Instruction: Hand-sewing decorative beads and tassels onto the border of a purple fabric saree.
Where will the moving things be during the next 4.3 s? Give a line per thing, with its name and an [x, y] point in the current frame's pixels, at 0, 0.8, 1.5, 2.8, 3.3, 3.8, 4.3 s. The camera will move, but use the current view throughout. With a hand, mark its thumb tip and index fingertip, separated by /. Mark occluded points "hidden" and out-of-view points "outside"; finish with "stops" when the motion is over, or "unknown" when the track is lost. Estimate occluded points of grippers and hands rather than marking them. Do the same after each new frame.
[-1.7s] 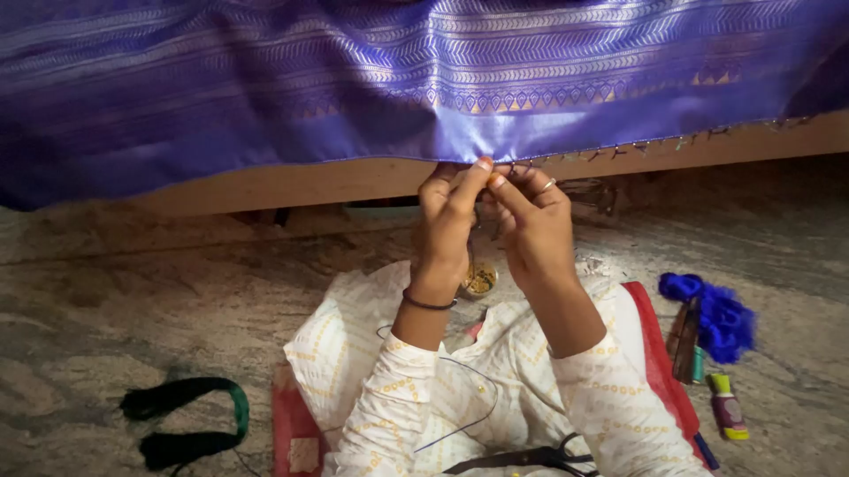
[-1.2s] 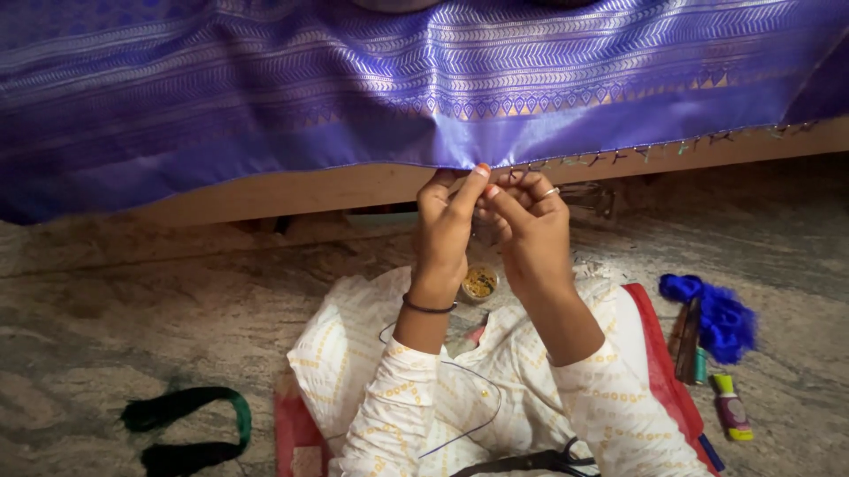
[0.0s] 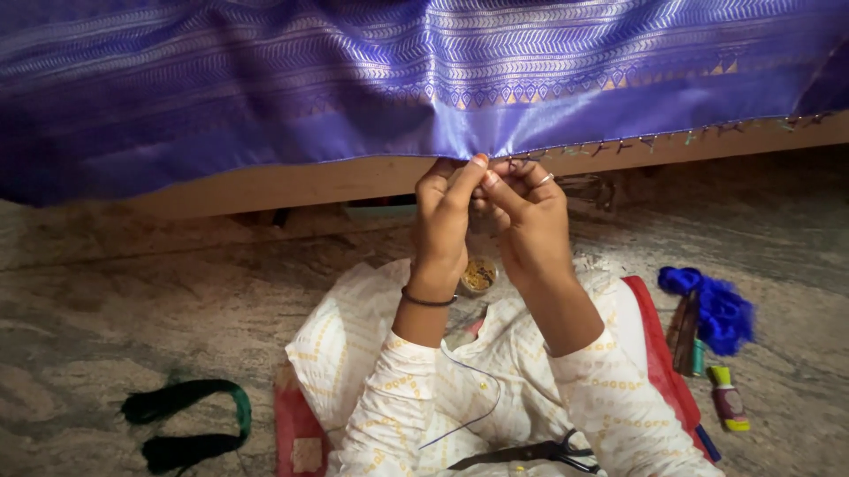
needle with purple thread: [486, 175] [560, 141] [556, 249] [558, 273] [488, 190] [566, 196] [580, 214]
left hand: [479, 159]/[486, 162] [484, 168]/[491, 166] [469, 195]/[482, 191] [468, 186]/[482, 187] [460, 198]/[466, 196] [462, 171]/[473, 163] [458, 166]/[464, 165]
right hand: [492, 176]/[499, 170] [590, 124]/[590, 121] [719, 377]/[724, 376] [817, 456]/[822, 452] [519, 215]/[517, 214] [677, 242]/[683, 239] [687, 264]/[686, 264]

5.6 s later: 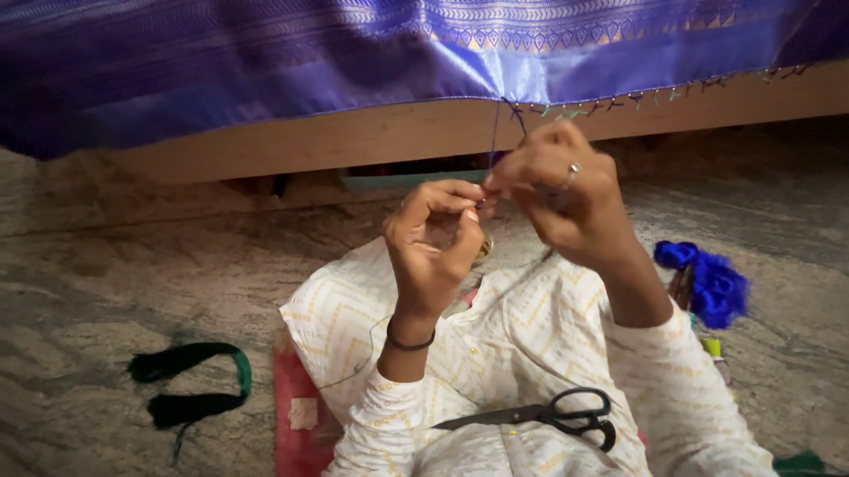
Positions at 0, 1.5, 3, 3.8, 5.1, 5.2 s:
needle with purple thread: [486, 192] [471, 261] [467, 256] [481, 252] [484, 170] [490, 151]
left hand: [471, 209]/[467, 208] [422, 249]/[422, 242] [408, 233]/[410, 231] [437, 229]/[440, 227] [480, 133]/[483, 133] [478, 141]/[483, 141]
right hand: [500, 187]/[495, 189] [711, 331]/[713, 332] [796, 337]/[806, 342] [507, 386]/[496, 380] [497, 231]/[480, 220] [516, 186]/[506, 170]

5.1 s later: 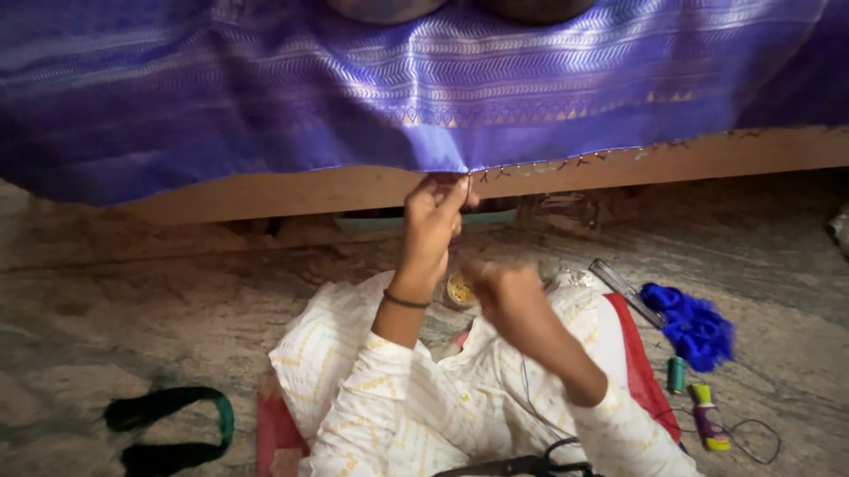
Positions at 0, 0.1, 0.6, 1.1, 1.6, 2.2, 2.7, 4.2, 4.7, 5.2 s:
needle with purple thread: [467, 219] [472, 201] [473, 182] [481, 186] [492, 178] [488, 163] [469, 195] [499, 188] [493, 182] [475, 198]
left hand: [463, 185]/[466, 185] [462, 192]/[467, 192] [455, 191]/[454, 192] [471, 154]/[468, 186] [486, 176]/[489, 169] [477, 162]/[482, 162] [450, 200]/[450, 200] [494, 184]/[495, 179] [488, 172]/[486, 170] [460, 204]/[458, 199]
right hand: [478, 276]/[463, 265] [495, 235]/[486, 219] [492, 187]/[493, 181] [480, 201]/[478, 189] [503, 161]/[500, 161] [489, 171]/[493, 150] [490, 194]/[484, 194] [511, 180]/[503, 180] [504, 188]/[507, 175] [502, 197]/[504, 192]

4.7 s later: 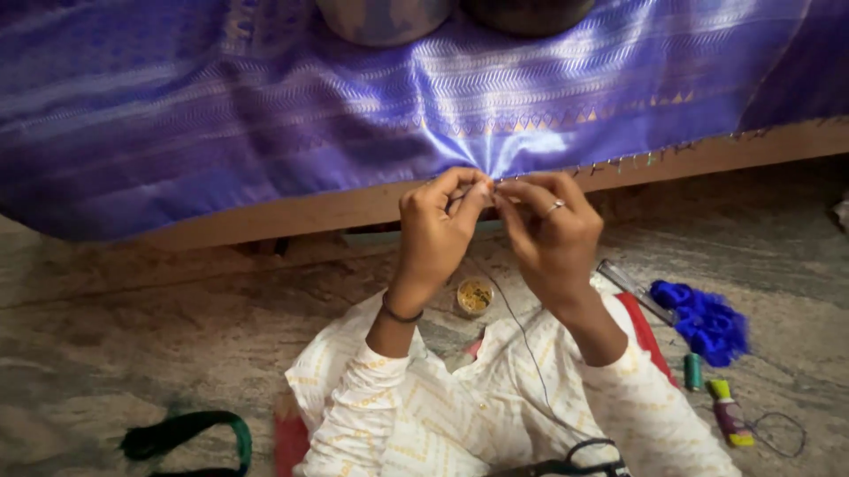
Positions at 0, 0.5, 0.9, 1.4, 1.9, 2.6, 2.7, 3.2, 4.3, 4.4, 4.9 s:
black-handled scissors: [564, 466] [564, 466] [564, 466] [564, 466] [564, 466] [586, 464] [590, 470] [643, 311] [566, 420] [555, 451] [524, 469]
needle with purple thread: [492, 192] [476, 209] [470, 210] [476, 210] [530, 327] [543, 346] [544, 346] [535, 330] [550, 351] stops
left hand: [484, 182]/[483, 180] [460, 215]/[459, 210] [463, 207]/[463, 210] [472, 208]/[477, 213] [479, 197]/[481, 184] [483, 205]/[485, 199] [480, 209]/[481, 204] [469, 215]/[471, 212] [468, 205]/[465, 201] [470, 203]/[466, 202] [486, 199]/[483, 196]
right hand: [501, 196]/[503, 183] [501, 205]/[503, 200] [505, 191]/[498, 198] [504, 187]/[496, 191] [537, 415]/[548, 413] outside outside/[597, 475] [611, 353]/[636, 341] [585, 451]/[577, 423] outside/[570, 452] outside/[553, 473]

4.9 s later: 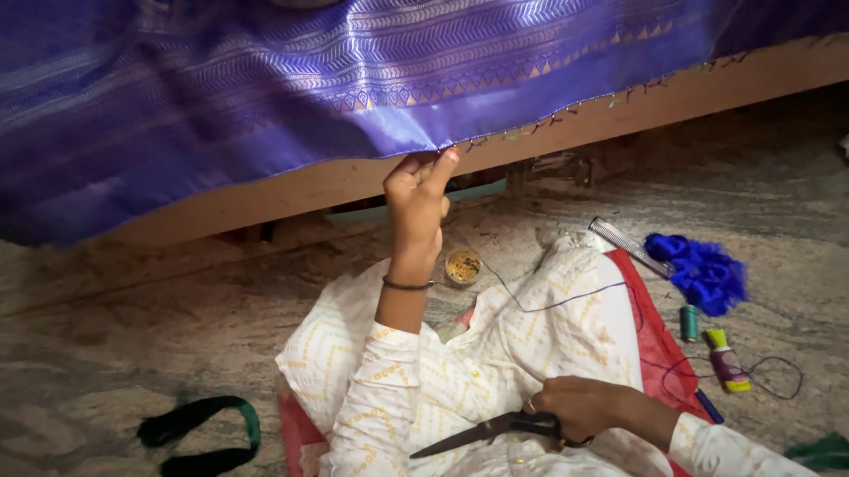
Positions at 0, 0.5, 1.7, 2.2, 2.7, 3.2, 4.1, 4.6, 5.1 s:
black-handled scissors: [504, 423] [521, 420] [518, 404] stops
needle with purple thread: [533, 310] [533, 310] [452, 342] [508, 411] [543, 353] stops
needle with green thread: hidden hidden [388, 354] [369, 345] [400, 299] [471, 257] [537, 253] [529, 239] [474, 211]
right hand: [559, 440]/[543, 424] [585, 443]/[561, 426] [601, 336]/[594, 322] [425, 322]/[417, 312] [426, 303]/[425, 299] [581, 269]/[572, 266] [579, 246]/[580, 245] [547, 247]/[549, 243] [488, 225]/[490, 218]

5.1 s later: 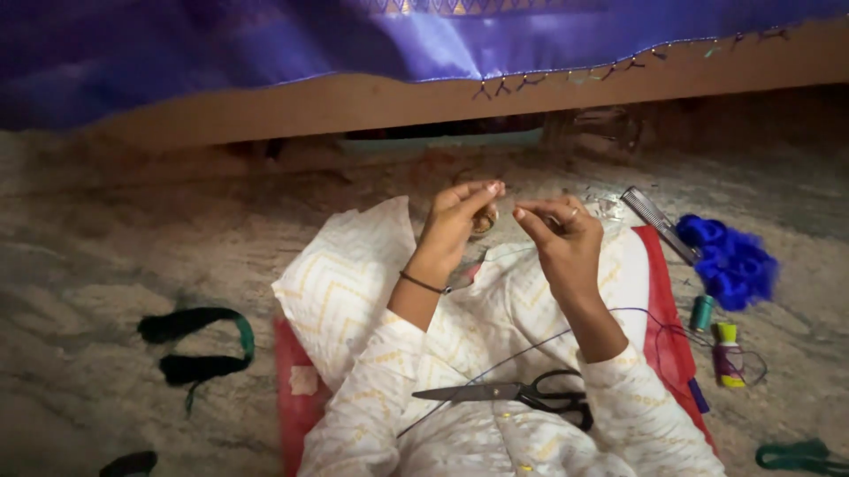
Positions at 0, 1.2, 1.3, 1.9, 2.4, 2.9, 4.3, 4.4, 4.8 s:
needle with green thread: [513, 205] [484, 216] [484, 216] [477, 178] [460, 111] [448, 111] [458, 158] [491, 170] [556, 168]
left hand: [490, 189]/[498, 190] [472, 201]/[486, 199] [472, 201]/[486, 200] [443, 164]/[427, 150] [451, 99]/[450, 89] [445, 102]/[451, 98] [460, 166]/[470, 159] [461, 171]/[471, 167] [469, 128]/[482, 124]
right hand: [520, 214]/[523, 206] [494, 218]/[497, 218] [493, 219]/[496, 216] [487, 187]/[488, 177] [476, 127]/[479, 118] [468, 125]/[469, 116] [476, 256]/[471, 249] [543, 262]/[539, 253] [701, 301]/[704, 307]

